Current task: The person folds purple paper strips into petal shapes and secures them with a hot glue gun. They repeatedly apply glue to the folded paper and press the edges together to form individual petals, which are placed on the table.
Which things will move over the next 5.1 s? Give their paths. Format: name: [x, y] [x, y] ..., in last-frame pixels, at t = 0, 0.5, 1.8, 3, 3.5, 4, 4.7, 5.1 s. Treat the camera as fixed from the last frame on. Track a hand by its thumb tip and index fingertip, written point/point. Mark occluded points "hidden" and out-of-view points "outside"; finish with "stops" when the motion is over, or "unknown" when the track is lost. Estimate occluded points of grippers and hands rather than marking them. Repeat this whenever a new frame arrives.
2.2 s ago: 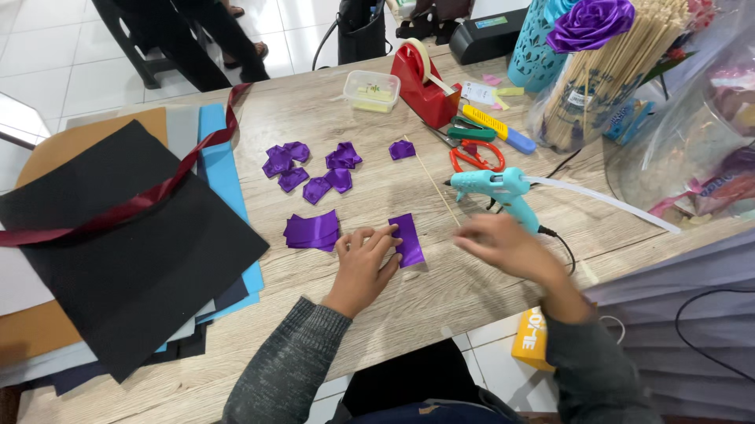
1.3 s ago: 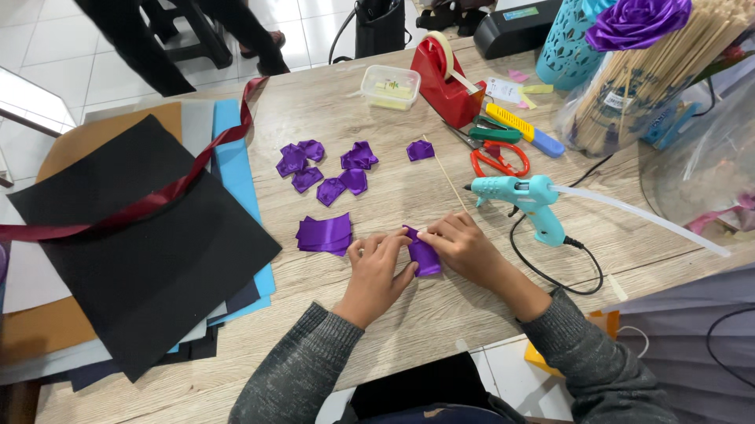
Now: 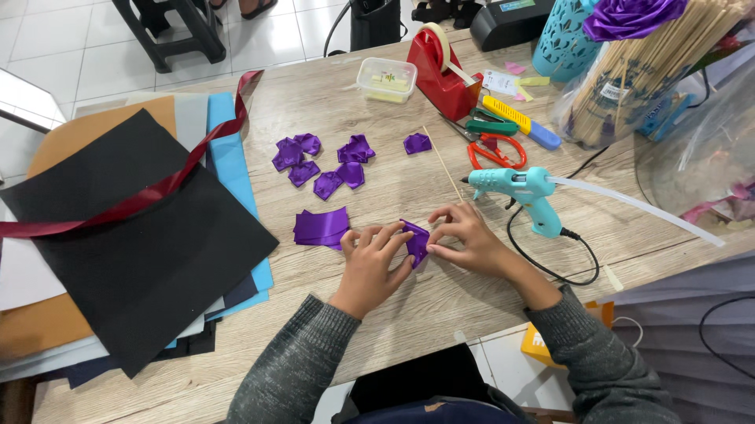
turquoise hot glue gun: [523, 188] [523, 188] [523, 188] [469, 229] [467, 228] [472, 234] [511, 183] [515, 184]
right hand: [427, 250]/[429, 246] [423, 254]/[429, 249] [420, 232]/[409, 218] [459, 249]/[476, 245] [457, 252]/[476, 245] [462, 256]/[466, 243] [492, 200]/[505, 189] [523, 239]/[537, 241]

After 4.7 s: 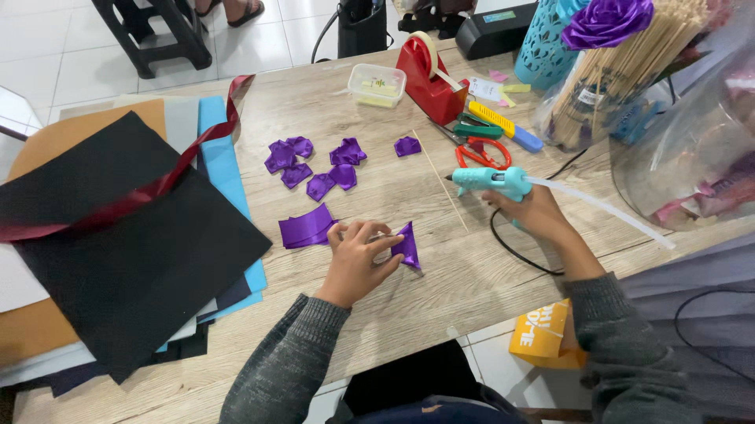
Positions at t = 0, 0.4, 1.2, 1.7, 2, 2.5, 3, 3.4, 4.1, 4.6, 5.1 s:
right hand: [481, 201]/[493, 190] [511, 237]/[524, 240] [406, 234]/[408, 232] [413, 241]/[409, 242] [422, 245]/[411, 245] [420, 270]/[412, 264] [409, 259]/[413, 254] [409, 258]/[412, 246] [415, 273]/[409, 268] [408, 259]/[408, 254] [406, 258]/[409, 223]

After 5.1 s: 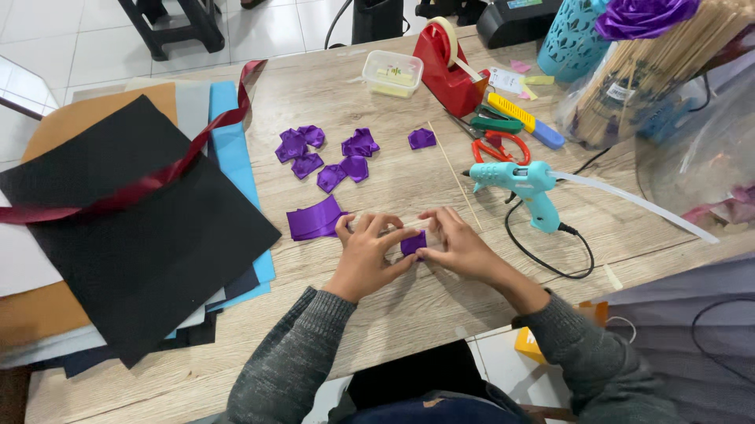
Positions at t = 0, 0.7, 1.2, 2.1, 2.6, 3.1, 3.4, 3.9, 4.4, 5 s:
turquoise hot glue gun: [523, 181] [523, 181] [523, 181] [523, 181] [523, 181] [524, 183] [517, 182] [489, 206] [482, 204] [492, 227]
purple satin strip: [414, 243] [406, 204] [398, 206] [357, 169] stops
purple satin strip: hidden hidden hidden hidden [329, 218] [425, 235] [432, 242] [424, 232] stops
stack of purple satin strips: [314, 219] [314, 219] [314, 219] [324, 217] [337, 235] [328, 233] stops
left hand: [415, 258]/[415, 235] [395, 219]/[375, 187] [390, 216]/[364, 193] [322, 230]/[317, 206] [313, 211]/[314, 207] [420, 230]/[411, 231] [415, 243]/[438, 228] [415, 248]/[426, 221] [411, 247]/[426, 222] [416, 252]/[425, 221]
right hand: [418, 254]/[422, 219] [421, 205]/[427, 188] [411, 214]/[423, 196] [375, 159]/[383, 145] [435, 224]/[435, 213] [518, 216]/[549, 198] [505, 196]/[508, 184] [477, 224]/[493, 220] [467, 220]/[491, 221] [483, 246]/[498, 257]

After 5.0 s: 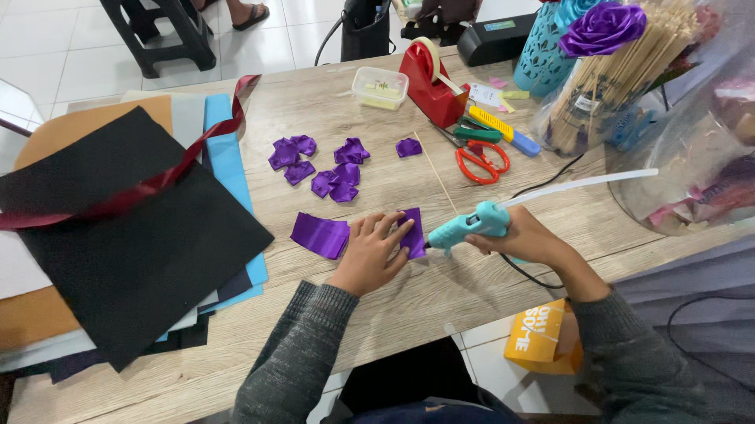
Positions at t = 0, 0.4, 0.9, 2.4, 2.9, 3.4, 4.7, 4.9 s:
turquoise hot glue gun: [474, 225] [471, 232] [507, 186] [511, 194] stops
left hand: [404, 252]/[413, 223] [405, 251]/[413, 221] [405, 251]/[408, 225] [407, 250]/[408, 219] [406, 248]/[408, 223] [407, 251]/[406, 224] [395, 237]/[399, 225] [403, 245]/[406, 228]
right hand: [467, 243]/[481, 254] [469, 252]/[482, 249] [486, 198]/[497, 201] [424, 225]/[414, 226] [431, 250]/[420, 237] [416, 244]/[422, 239] [424, 225]/[414, 221] [426, 221]/[416, 213]

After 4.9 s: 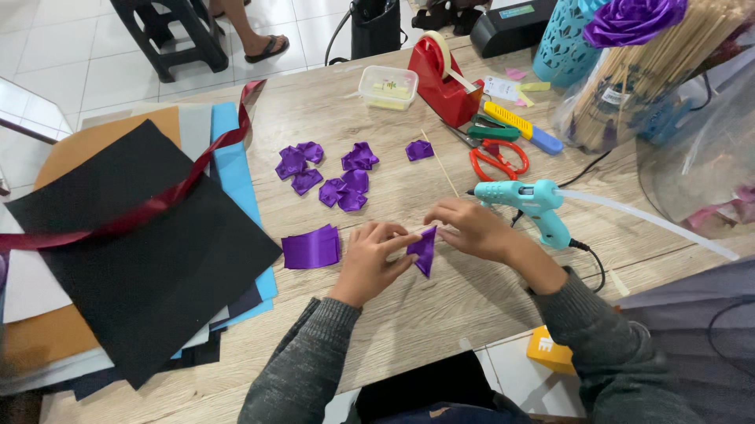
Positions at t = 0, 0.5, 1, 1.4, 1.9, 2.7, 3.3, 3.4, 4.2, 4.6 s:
turquoise hot glue gun: [530, 199] [525, 200] [484, 232] [475, 231] [481, 238] [527, 196] stops
right hand: [439, 230]/[428, 222] [509, 223]/[524, 213] [478, 254]/[486, 244] [467, 250]/[478, 245] [473, 259]/[485, 259] [514, 216]/[526, 214] [503, 255]/[502, 252] [457, 236]/[454, 230] [424, 239]/[423, 236] [429, 246]/[424, 244]

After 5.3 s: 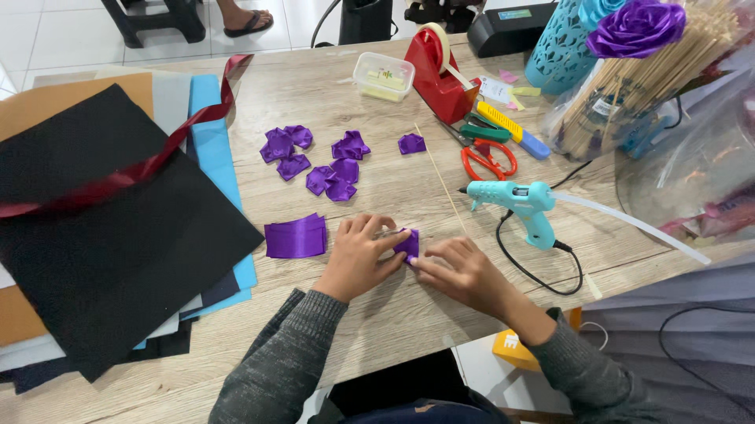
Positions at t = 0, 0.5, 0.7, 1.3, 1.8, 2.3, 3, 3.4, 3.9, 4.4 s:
purple satin strip: [408, 245] [407, 243] [406, 242] [405, 240] [396, 224] [397, 224] [398, 223] [396, 214] [336, 175] [357, 176]
left hand: [404, 256]/[407, 237] [404, 257]/[407, 237] [402, 258]/[407, 237] [406, 259]/[392, 233] [386, 237]/[376, 200] [389, 234]/[372, 202] [386, 233]/[364, 206] [387, 228]/[365, 198] [298, 240]/[298, 217] [287, 203]/[284, 204]
right hand: [420, 274]/[415, 263] [411, 257]/[414, 254] [411, 256]/[414, 250] [411, 250]/[412, 229] [407, 233]/[405, 222] [408, 235]/[405, 230] [409, 234]/[408, 229] [413, 226]/[410, 216] [340, 167]/[341, 159] [395, 202]/[390, 190]

